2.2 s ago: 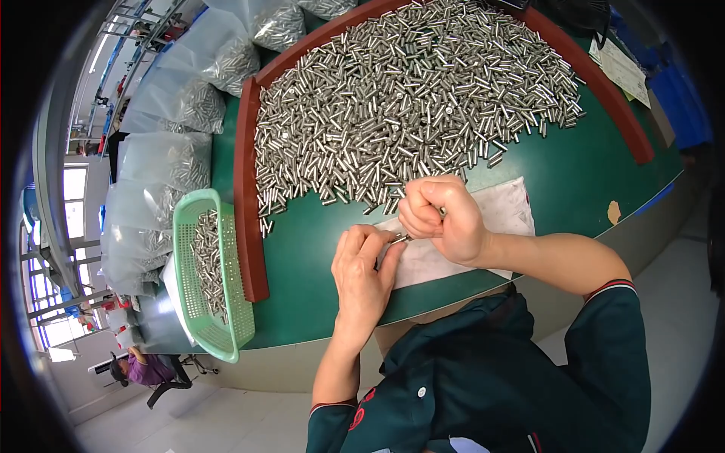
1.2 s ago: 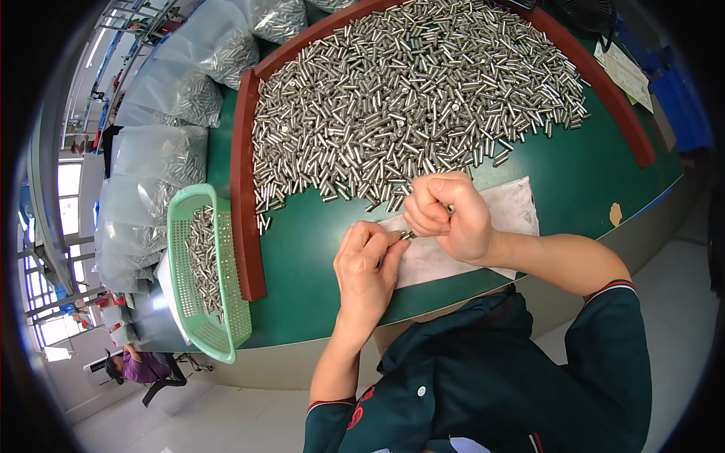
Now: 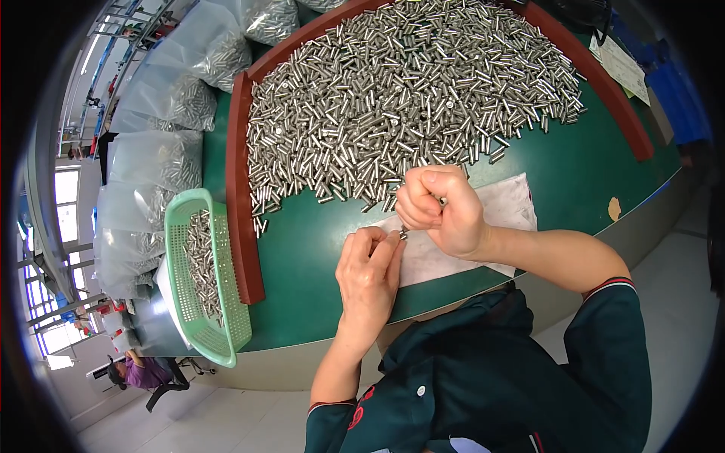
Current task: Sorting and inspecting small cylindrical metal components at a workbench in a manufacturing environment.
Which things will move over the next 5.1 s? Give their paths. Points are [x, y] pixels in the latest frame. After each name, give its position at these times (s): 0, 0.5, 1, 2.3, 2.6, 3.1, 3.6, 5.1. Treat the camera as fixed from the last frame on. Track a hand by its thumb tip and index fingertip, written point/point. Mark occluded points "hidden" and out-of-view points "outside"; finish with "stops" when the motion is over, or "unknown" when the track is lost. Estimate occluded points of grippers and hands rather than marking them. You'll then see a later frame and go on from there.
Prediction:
small steel pin: [402, 234] [391, 228] [378, 220] hidden hidden hidden hidden hidden
small steel pin: hidden hidden hidden hidden [368, 209] [401, 226] [400, 227] [387, 216]
left hand: [396, 246]/[393, 238] [384, 241]/[385, 234] [376, 226]/[375, 217] [301, 209]/[324, 224] [362, 216]/[356, 214] [391, 237]/[387, 235] [390, 238]/[386, 238] [377, 225]/[383, 210]

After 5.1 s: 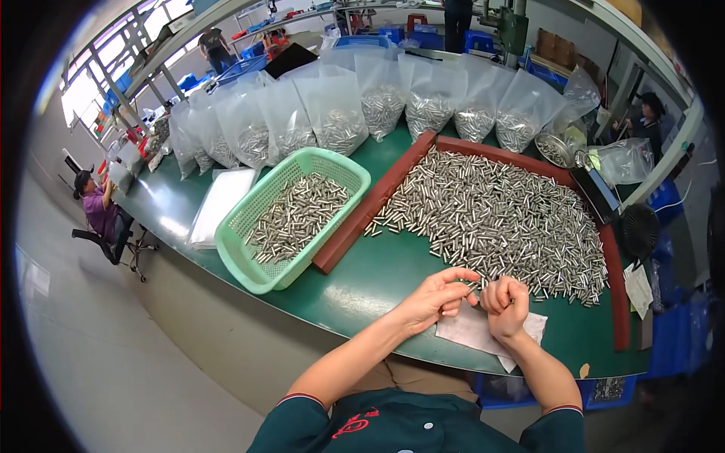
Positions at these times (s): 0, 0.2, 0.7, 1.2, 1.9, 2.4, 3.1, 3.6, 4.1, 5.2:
small steel pin: [472, 288] [470, 285] [459, 285] [456, 288] [456, 288] [456, 290] hidden hidden hidden hidden
small steel pin: hidden hidden hidden hidden hidden hidden [429, 258] [460, 309] stops
left hand: [465, 288]/[471, 284] [461, 284]/[472, 277] [451, 287]/[457, 280] [449, 289]/[452, 281] [450, 286]/[455, 285] [450, 287]/[455, 287] [424, 260]/[420, 256] [452, 312]/[450, 309] stops

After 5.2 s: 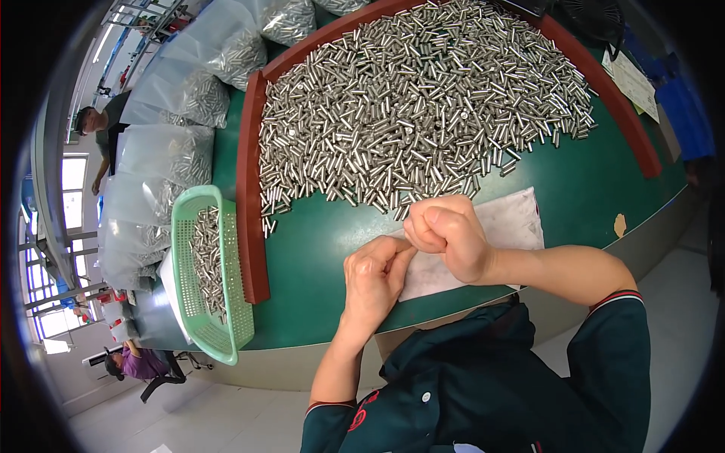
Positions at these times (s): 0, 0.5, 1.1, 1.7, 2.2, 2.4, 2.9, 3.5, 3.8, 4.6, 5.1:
small steel pin: [413, 248] [341, 233] hidden hidden hidden hidden hidden hidden hidden hidden hidden
small steel pin: hidden hidden hidden [409, 247] [411, 247] [411, 247] [412, 247] [413, 249] [413, 248] [351, 233] hidden
left hand: [409, 250]/[403, 251] [332, 236]/[339, 232] [354, 207]/[341, 211] [396, 258]/[392, 256] [399, 257]/[395, 254] [400, 257]/[396, 254] [400, 258]/[396, 255] [402, 259]/[397, 257] [400, 257]/[397, 256] [342, 235]/[352, 218] [336, 206]/[331, 198]
right hand: [424, 216]/[445, 241] [435, 204]/[454, 235] [435, 197]/[455, 230] [441, 192]/[457, 228] [435, 197]/[453, 230] [436, 197]/[453, 230] [434, 199]/[452, 232] [438, 197]/[455, 233] [432, 197]/[452, 233] [436, 200]/[455, 233] [435, 204]/[455, 234]

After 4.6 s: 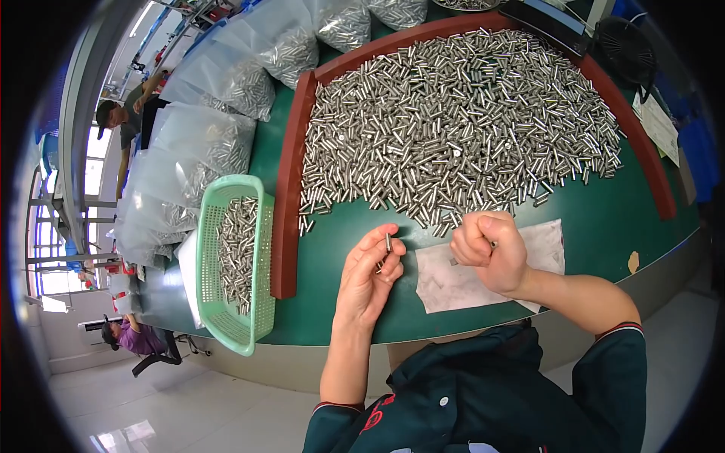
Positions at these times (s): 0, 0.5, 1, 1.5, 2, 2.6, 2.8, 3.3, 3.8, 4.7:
small steel pin: hidden [381, 204] [441, 263] [443, 261] [439, 264] [408, 258] [405, 255] hidden hidden hidden
small steel pin: hidden hidden hidden hidden hidden hidden hidden hidden [382, 221] [440, 257]
left hand: [380, 243]/[390, 228] [375, 215]/[370, 206] [430, 269]/[427, 264] [433, 269]/[430, 264] [434, 267]/[432, 265] [398, 258]/[407, 250] [396, 255]/[410, 246] [379, 210]/[372, 209] [385, 224]/[377, 222] [426, 263]/[425, 258]
right hand: [476, 221]/[488, 253] [476, 225]/[488, 255] [482, 216]/[492, 249] [481, 217]/[488, 251] [466, 242]/[478, 268] [472, 231]/[482, 257] [470, 226]/[483, 256] unknown

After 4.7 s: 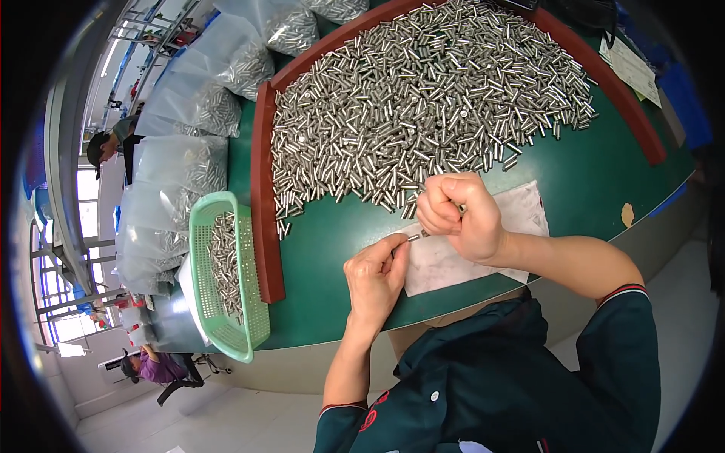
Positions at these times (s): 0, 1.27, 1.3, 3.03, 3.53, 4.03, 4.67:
small metal hand tool: [444, 221] [420, 223] [418, 220] [435, 216] [436, 214] [431, 220] [426, 221]
small steel pin: [413, 238] [399, 232] [388, 230] hidden hidden hidden hidden
small steel pin: hidden hidden hidden [411, 238] [413, 237] [414, 238] [388, 232]
left hand: [401, 246]/[398, 242] [393, 241]/[389, 239] [383, 242]/[381, 239] [403, 253]/[402, 242] [404, 248]/[400, 243] [405, 247]/[401, 245] [384, 238]/[384, 237]
right hand: [437, 184]/[457, 217] [404, 202]/[425, 228] [406, 201]/[428, 226] [422, 181]/[445, 212] [427, 177]/[447, 211] [421, 197]/[444, 224] [419, 201]/[439, 227]

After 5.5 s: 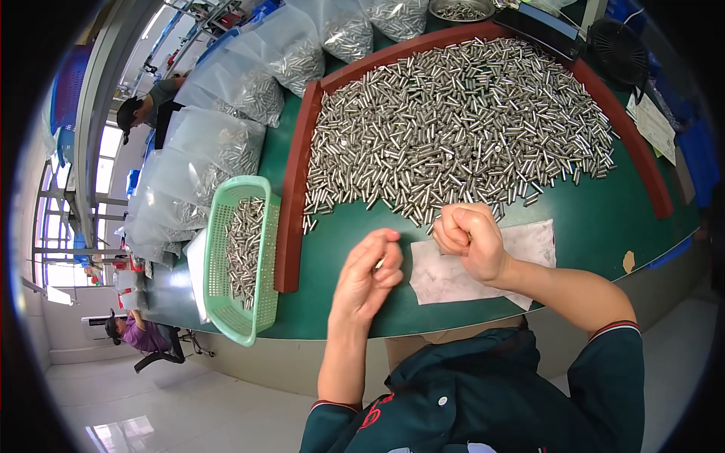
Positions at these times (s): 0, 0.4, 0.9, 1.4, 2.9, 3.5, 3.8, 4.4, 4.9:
small metal hand tool: [453, 242] [456, 243] [459, 245] [471, 235] [458, 246] [468, 236] [473, 232] [474, 231] [466, 239]
small steel pin: hidden hidden [375, 205] [435, 253] [436, 252] [402, 246] [394, 244] hidden hidden
left hand: [369, 239]/[387, 236] [235, 241]/[219, 231] [371, 213]/[364, 213] [426, 258]/[420, 257] [430, 258]/[425, 255] [392, 243]/[404, 236] [385, 235]/[401, 237] [417, 251]/[414, 250] [424, 262]/[419, 259]

